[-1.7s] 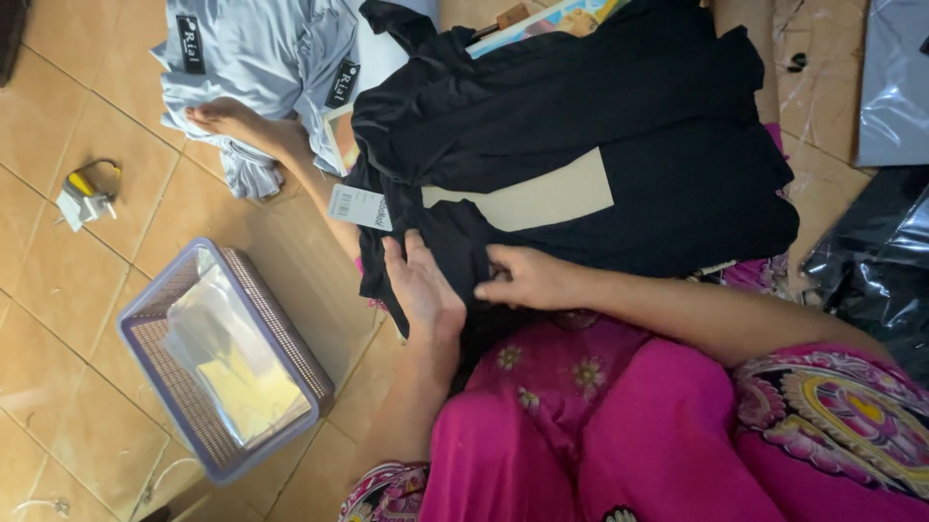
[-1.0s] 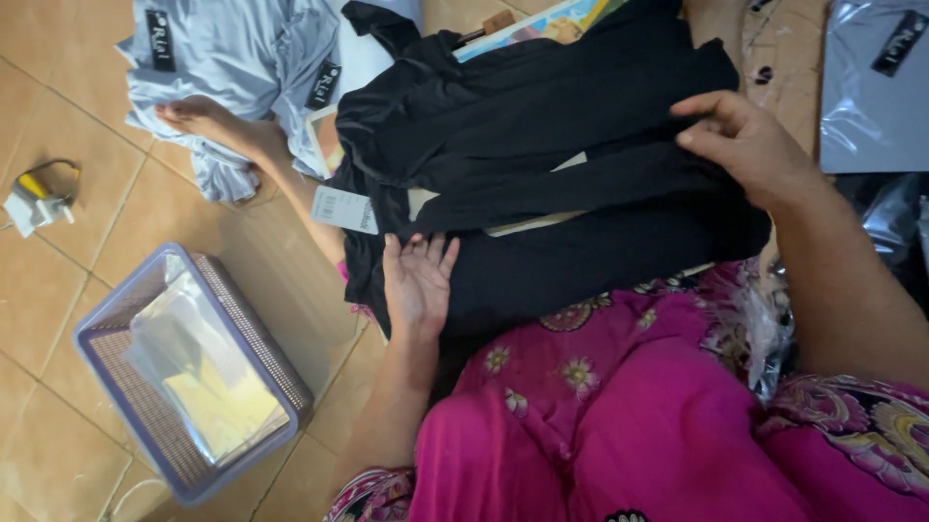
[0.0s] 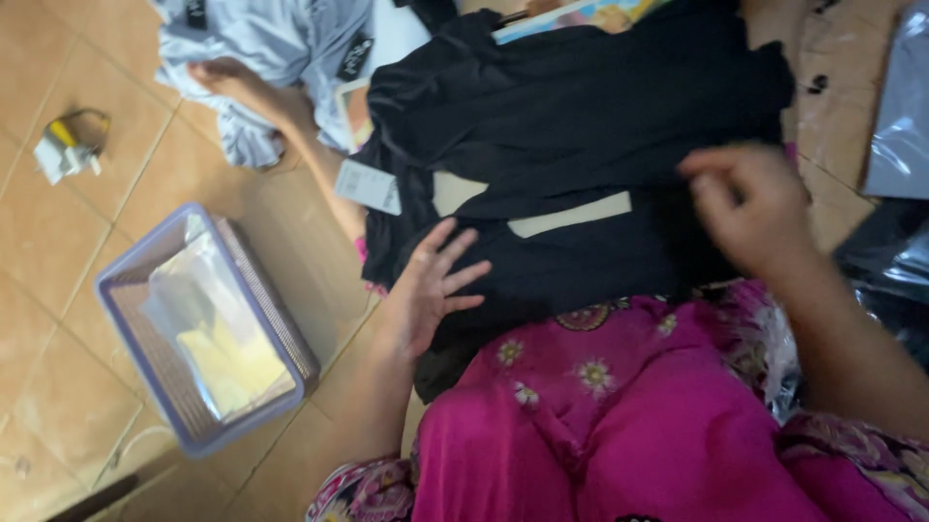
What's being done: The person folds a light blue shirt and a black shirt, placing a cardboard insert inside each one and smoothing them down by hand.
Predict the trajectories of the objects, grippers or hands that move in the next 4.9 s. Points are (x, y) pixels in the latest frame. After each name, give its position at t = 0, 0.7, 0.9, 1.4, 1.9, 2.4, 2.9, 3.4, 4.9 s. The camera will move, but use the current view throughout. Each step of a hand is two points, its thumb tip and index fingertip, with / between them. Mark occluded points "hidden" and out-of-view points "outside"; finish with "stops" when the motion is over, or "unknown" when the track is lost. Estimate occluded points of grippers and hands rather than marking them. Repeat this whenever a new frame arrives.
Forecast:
black shirt: (573, 171) (566, 179) (573, 180) (586, 187) (563, 173) (581, 178) (567, 206) (586, 212) (881, 157)
cardboard insert: (552, 218) (552, 218) (552, 218) (562, 215) (541, 216) (531, 212) (509, 211) (512, 208) (896, 105)
left hand: (426, 251)/(451, 223) (429, 303)/(452, 274) (414, 247)/(443, 231) (438, 232)/(430, 200) (411, 253)/(400, 212) (483, 253)/(476, 227) (492, 256)/(483, 228) (489, 258)/(487, 231) (433, 228)/(415, 183)
right hand: (700, 181)/(691, 166) (569, 259)/(570, 248) (579, 262)/(581, 250) (566, 327)/(547, 312) (572, 230)/(557, 212) (574, 218)/(574, 168) (546, 218)/(540, 158) (689, 181)/(705, 137) (877, 226)/(844, 236)

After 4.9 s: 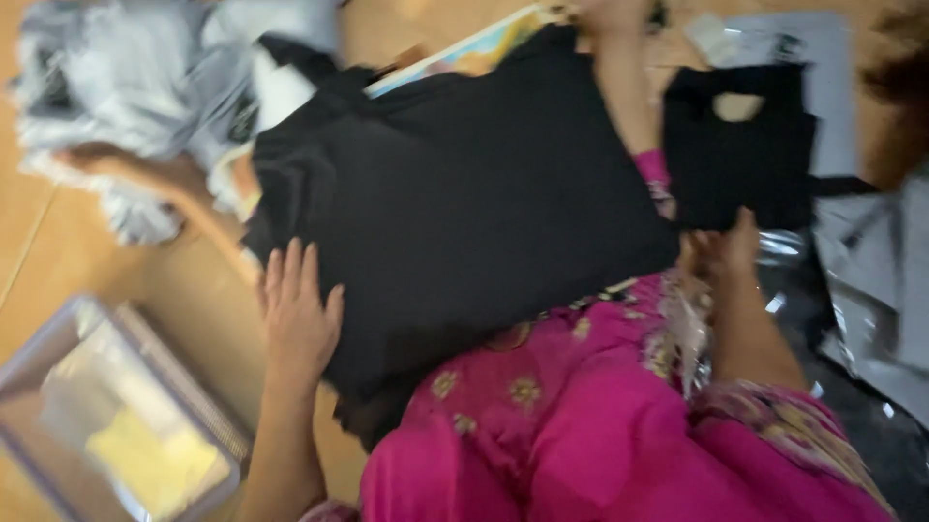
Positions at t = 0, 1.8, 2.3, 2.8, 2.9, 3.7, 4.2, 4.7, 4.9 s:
black shirt: (737, 151) hidden hidden hidden hidden (683, 177) stops
cardboard insert: (737, 107) hidden hidden hidden hidden (671, 178) hidden hidden hidden
cardboard insert: (196, 312) (212, 339) (204, 338) (113, 439) (67, 457) (436, 207) (429, 226) (400, 229) (405, 227)
left hand: (339, 288)/(312, 246) (285, 394)/(265, 383) (230, 418)/(236, 417) (59, 518)/(76, 510) outside (277, 325)/(268, 305) (277, 345)/(268, 348) (261, 351)/(253, 355) (288, 342)/(274, 342)

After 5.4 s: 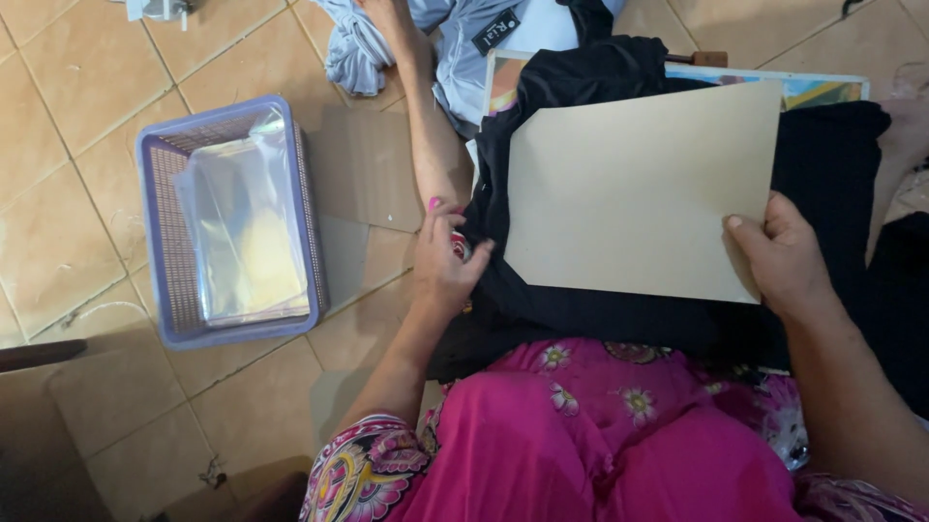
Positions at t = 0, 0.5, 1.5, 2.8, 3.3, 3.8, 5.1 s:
black shirt: (660, 225) (669, 224) (674, 218) (672, 231) (680, 233) (679, 233) (656, 226)
cardboard insert: (639, 193) (642, 192) (641, 207) (661, 234) stops
left hand: (484, 241)/(461, 224) (460, 234)/(452, 227) (529, 264)/(524, 250) (532, 130)/(512, 116) (541, 55)/(533, 59) (550, 13)/(555, 14) (547, 195)/(554, 188)
right hand: (734, 221)/(733, 194) (738, 219)/(741, 190) (720, 234)/(723, 209) (542, 224)/(536, 181) (546, 227)/(541, 184) (548, 228)/(542, 185) (807, 175)/(807, 144)

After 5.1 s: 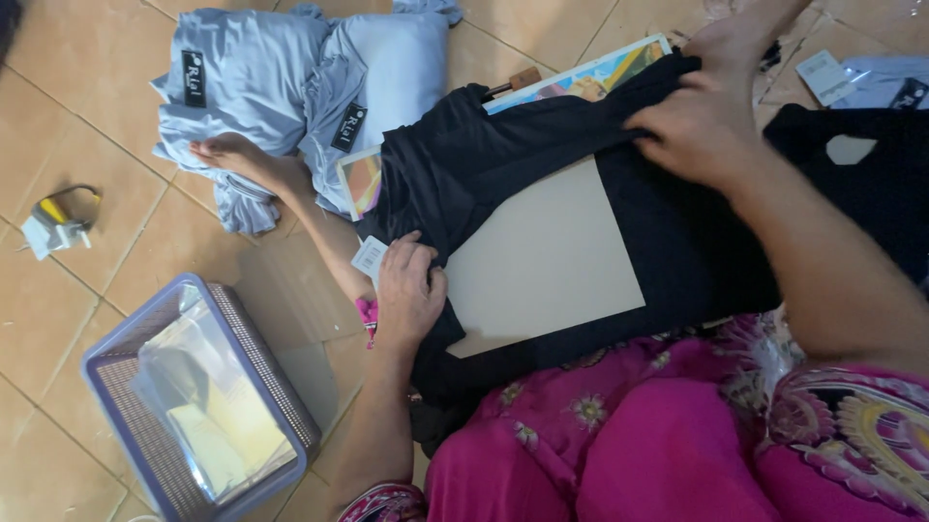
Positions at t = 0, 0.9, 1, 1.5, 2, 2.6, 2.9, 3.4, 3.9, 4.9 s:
left hand: (431, 269)/(434, 260) (432, 268)/(434, 260) (435, 268)/(434, 258) (434, 269)/(434, 261) (429, 270)/(435, 260) (439, 265)/(442, 263) (431, 255)/(433, 255) (430, 252)/(431, 253) (429, 227)/(428, 233) (439, 357)/(413, 351)
right hand: (642, 147)/(628, 120) (663, 110)/(645, 105) (558, 139)/(545, 131) (457, 242)/(449, 232) (725, 232)/(720, 200) (752, 222)/(756, 211) (803, 189)/(797, 188) (810, 182)/(805, 175) (813, 123)/(801, 118) (508, 287)/(481, 279)

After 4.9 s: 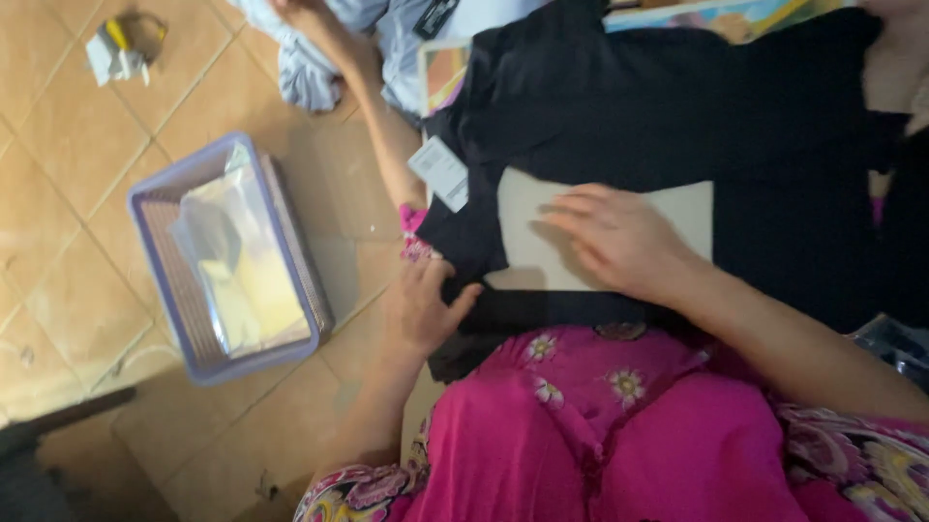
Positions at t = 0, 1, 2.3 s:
black shirt: (660, 174) (633, 178) (669, 181)
left hand: (475, 285)/(451, 272) (461, 332)/(461, 314) (448, 276)/(492, 248)
right hand: (573, 232)/(548, 216) (501, 254)/(490, 246) (745, 297)/(724, 258)

